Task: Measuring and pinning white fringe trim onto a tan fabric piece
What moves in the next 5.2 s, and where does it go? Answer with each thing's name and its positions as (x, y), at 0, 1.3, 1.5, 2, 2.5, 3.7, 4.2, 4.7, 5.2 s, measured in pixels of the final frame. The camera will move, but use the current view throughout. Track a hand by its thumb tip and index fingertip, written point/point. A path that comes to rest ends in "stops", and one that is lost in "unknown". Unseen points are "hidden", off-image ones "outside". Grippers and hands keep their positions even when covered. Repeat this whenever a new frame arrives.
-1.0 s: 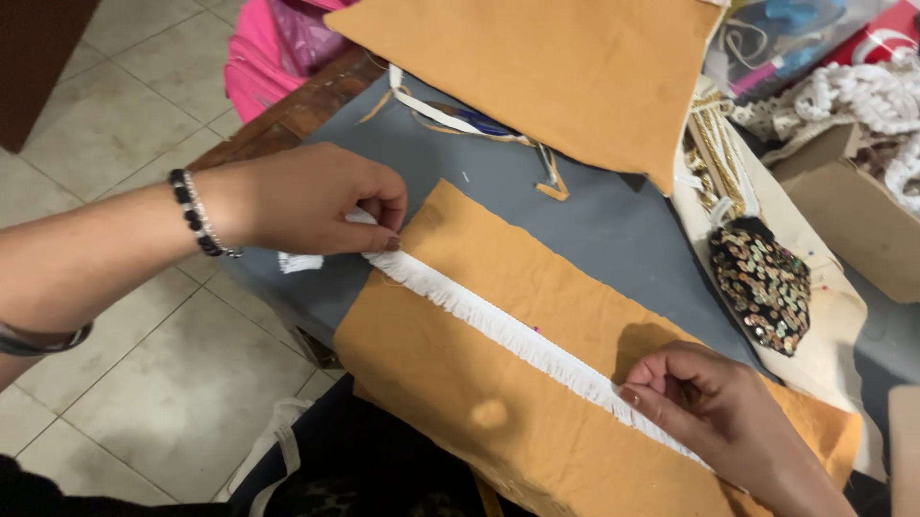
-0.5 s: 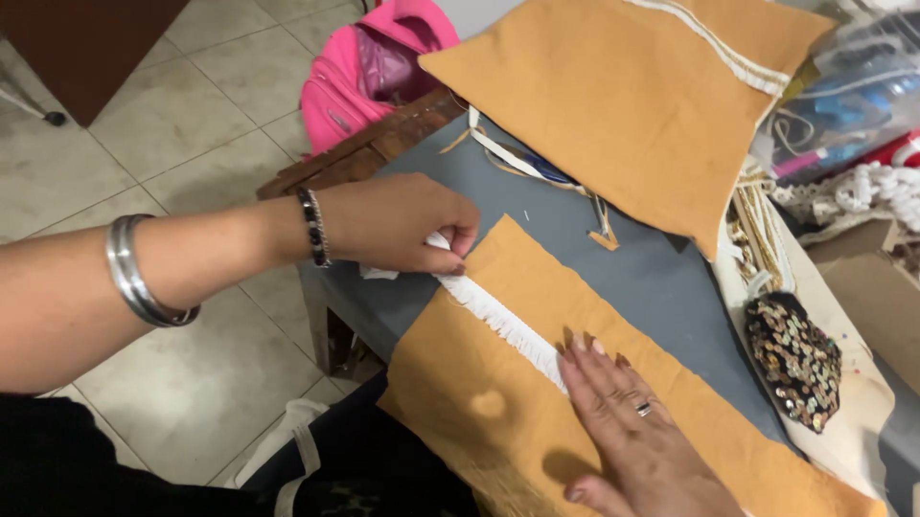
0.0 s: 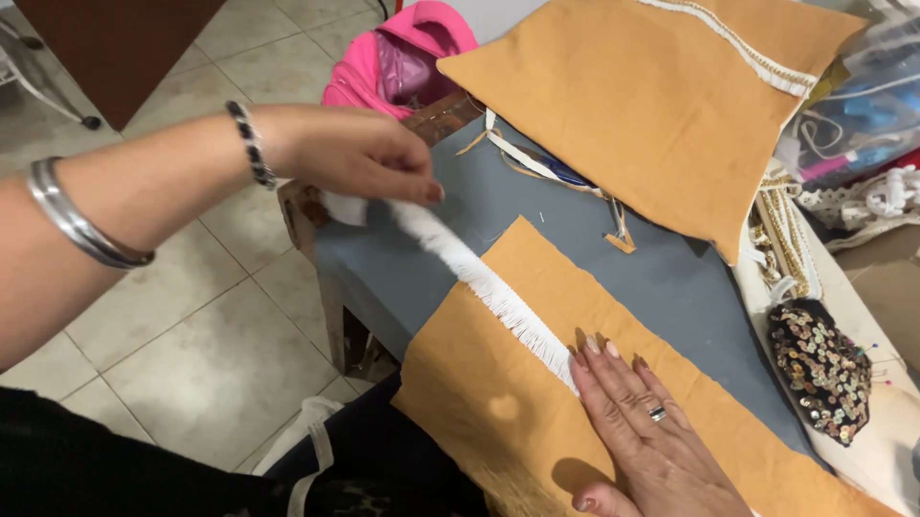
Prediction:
white fringe trim: (529, 330) (537, 348) stops
pink-headed sewing pin: (590, 371) (590, 371) (590, 371) (586, 374) (642, 379) (591, 386) (583, 384) stops
left hand: (436, 202)/(405, 203) outside/(589, 396) outside/(580, 384) outside/(576, 387) outside/(567, 388) outside/(558, 379) stops
right hand: (571, 500)/(578, 365) (648, 406)/(623, 356) (635, 398)/(612, 370) (594, 378)/(595, 384) (658, 407)/(657, 394) (601, 401)/(597, 389) (596, 396)/(590, 385) (596, 393)/(588, 385) (595, 398)/(594, 378)

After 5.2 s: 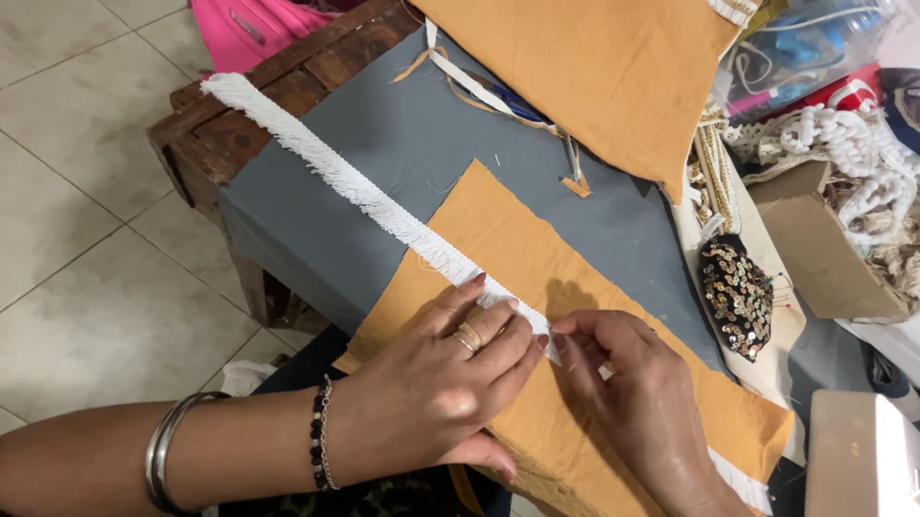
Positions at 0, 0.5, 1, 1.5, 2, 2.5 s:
pink-headed sewing pin: (551, 329) (545, 329) (554, 336) (563, 345) (572, 353) (572, 353)
left hand: (508, 480)/(535, 336) (509, 479)/(540, 336) (549, 508)/(570, 339) (541, 504)/(571, 336) (516, 447)/(537, 301) (354, 297)/(340, 154)
right hand: (564, 346)/(563, 326) (558, 339)/(557, 333) (603, 348)/(597, 321) (602, 365)/(597, 339) (613, 373)/(603, 341) (600, 375)/(594, 337)

